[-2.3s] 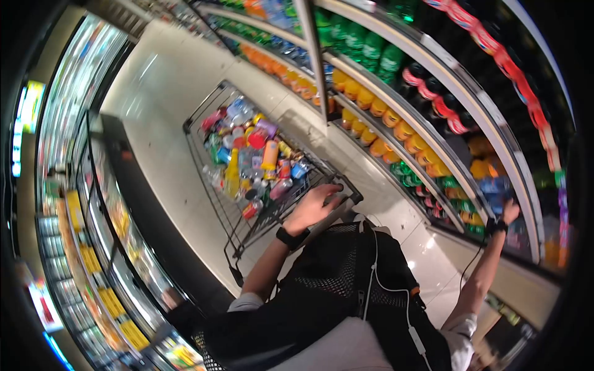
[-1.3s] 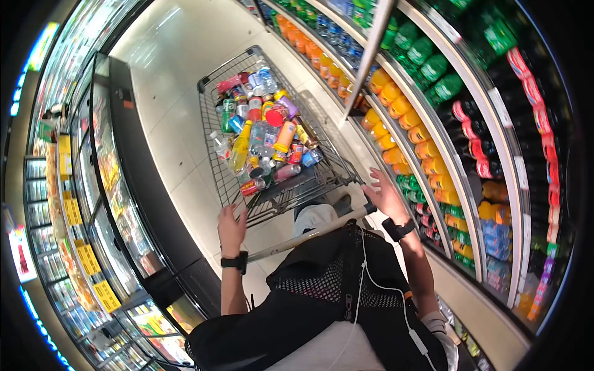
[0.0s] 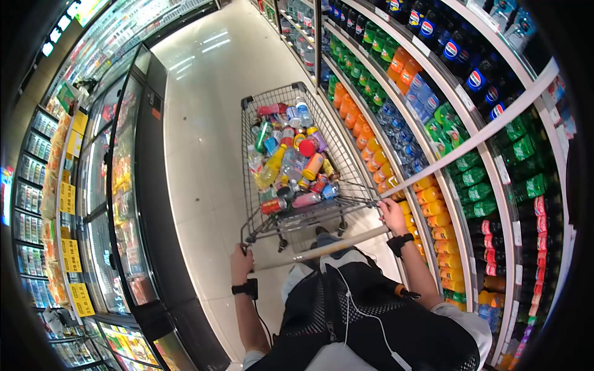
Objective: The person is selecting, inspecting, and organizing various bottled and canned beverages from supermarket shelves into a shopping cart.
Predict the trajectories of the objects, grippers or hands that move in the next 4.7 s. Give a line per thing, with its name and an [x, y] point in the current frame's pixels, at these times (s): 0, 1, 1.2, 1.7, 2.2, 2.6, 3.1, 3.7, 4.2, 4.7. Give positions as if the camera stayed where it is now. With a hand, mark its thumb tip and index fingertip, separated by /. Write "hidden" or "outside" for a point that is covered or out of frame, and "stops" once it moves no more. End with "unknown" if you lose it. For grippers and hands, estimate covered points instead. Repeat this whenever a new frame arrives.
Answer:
wire shopping cart: [297, 172] [354, 55] [366, 67] [389, 184] [499, 293] [499, 293] [499, 287] [504, 284] [502, 284] [500, 278]
yellow Schweppes bottle: [271, 168] [330, 76] [350, 89] [447, 223] hidden hidden hidden hidden hidden hidden
left hand: [249, 248]/[245, 244] [344, 64]/[331, 71] [359, 76]/[353, 85] [464, 262]/[457, 243] unknown
right hand: [379, 202]/[381, 202] [425, 66]/[424, 70] [440, 80]/[439, 85] [473, 225]/[468, 213] unknown

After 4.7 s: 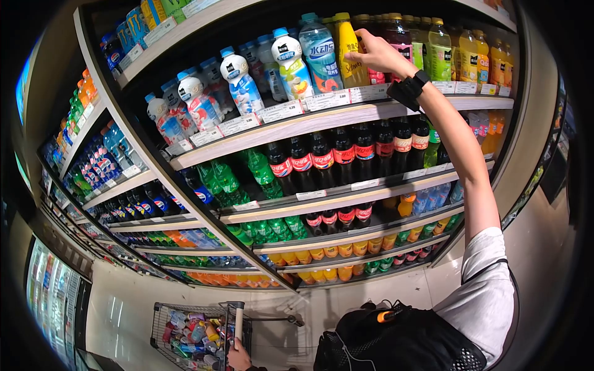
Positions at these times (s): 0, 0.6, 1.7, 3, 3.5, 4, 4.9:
wire shopping cart: [197, 337] [192, 341] [188, 350] [181, 368] [169, 357] [154, 345] [119, 332]
yellow Schweppes bottle: [351, 53] [333, 61] [337, 55] hidden hidden hidden hidden
left hand: [236, 341]/[235, 347] [227, 341]/[228, 352] [223, 355]/[223, 364] outside outside outside [124, 363]/[123, 365]
right hand: [346, 51]/[353, 35] [327, 57]/[341, 45] [330, 61]/[342, 45] [271, 363]/[271, 354] [197, 337]/[194, 328] [181, 325]/[185, 325] [126, 312]/[126, 309]

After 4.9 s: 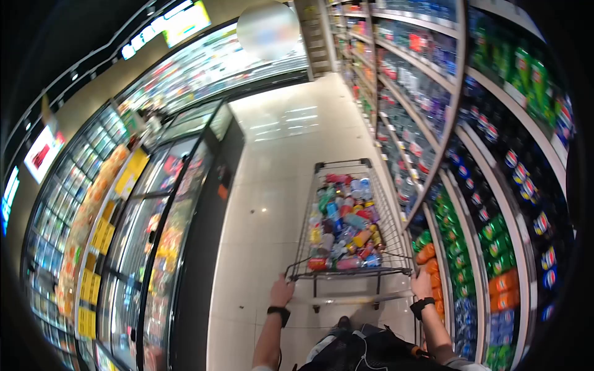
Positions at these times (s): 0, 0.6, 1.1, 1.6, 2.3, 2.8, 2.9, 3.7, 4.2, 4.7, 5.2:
wire shopping cart: [346, 232] [335, 156] [322, 121] [313, 98] [310, 78] [309, 68] [307, 67] [308, 57] [310, 51] [311, 48] [311, 44]
left hand: [293, 280]/[284, 273] [303, 210]/[297, 209] [293, 164]/[288, 164] [291, 126]/[287, 126] [291, 97]/[287, 98] [291, 84]/[289, 84] [292, 81]/[290, 81] [293, 67]/[291, 67] [297, 60]/[296, 61] [301, 55]/[299, 55] [308, 45]/[308, 46]
right hand: [415, 272]/[419, 267] [378, 181]/[376, 179] [351, 135]/[357, 142] [340, 107]/[343, 113] [330, 82]/[332, 85] [324, 74]/[328, 76] [323, 69]/[326, 73] [321, 60]/[324, 62] [322, 53]/[325, 55] [323, 49]/[325, 51] [323, 47]/[325, 48]

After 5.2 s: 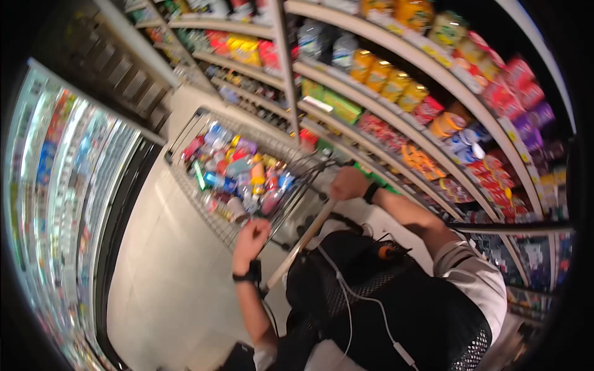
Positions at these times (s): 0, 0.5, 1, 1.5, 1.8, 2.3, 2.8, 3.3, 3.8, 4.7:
wire shopping cart: [246, 185] [216, 121] [201, 100] [186, 78] [186, 78] [201, 103] [201, 98] [201, 97] [201, 97] [207, 101]
clear water bottle with blue and pink label: hidden [217, 186] [202, 145] [207, 103] [243, 71] outside outside outside outside outside
left hand: [268, 226]/[267, 223] [235, 166]/[226, 170] [205, 140]/[196, 143] [184, 83]/[180, 94] [206, 68]/[207, 74] [222, 145]/[217, 154] [219, 142]/[213, 151] [220, 144]/[214, 153] [222, 146]/[216, 155] [199, 124]/[195, 124]
right hand: [334, 190]/[340, 188] [294, 144]/[306, 142] [270, 125]/[275, 127] [228, 88]/[224, 64] [236, 63]/[240, 40] outside outside outside outside [304, 99]/[306, 97]

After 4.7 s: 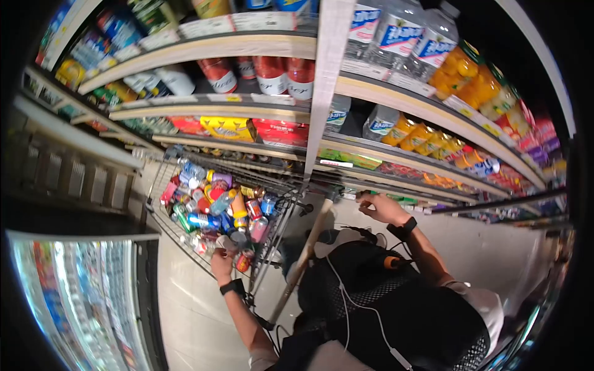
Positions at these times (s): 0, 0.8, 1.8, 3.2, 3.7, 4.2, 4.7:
wire shopping cart: [227, 218] [227, 218] [227, 218] [236, 226] [235, 224] [234, 225] [239, 228]
clear water bottle with blue and green label: [241, 243] [241, 243] [363, 243] [370, 127] [363, 119] stops
left hand: [230, 249]/[224, 249] [241, 244]/[235, 231] [332, 201]/[352, 195] [317, 251]/[308, 245] [316, 248]/[305, 240] [316, 247]/[307, 240] [311, 258]/[304, 251]
right hand: [363, 207]/[361, 200] [388, 231]/[388, 225] [382, 209]/[367, 190] [376, 125]/[371, 116] [370, 105]/[371, 101] [375, 106]/[374, 104] [349, 189]/[341, 176]

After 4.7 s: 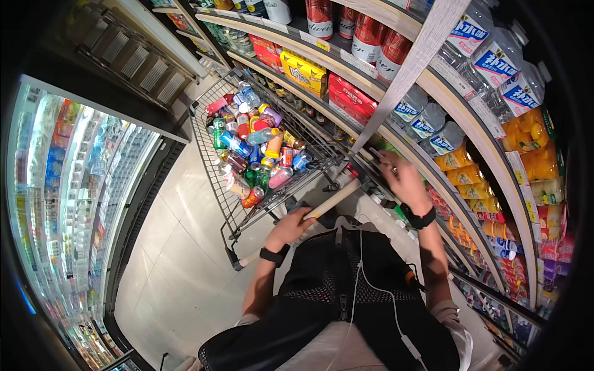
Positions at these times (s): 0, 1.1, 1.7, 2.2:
wire shopping cart: [260, 158] [240, 127] [264, 117] [252, 144]
orange drink bottle with yellow cap: [273, 148] [264, 139] hidden hidden
left hand: [308, 218]/[306, 208] [279, 153]/[281, 140] [274, 142]/[271, 138] [257, 161]/[255, 151]
right hand: [378, 170]/[378, 155] [340, 164]/[344, 152] [331, 157]/[337, 149] [327, 179]/[331, 176]

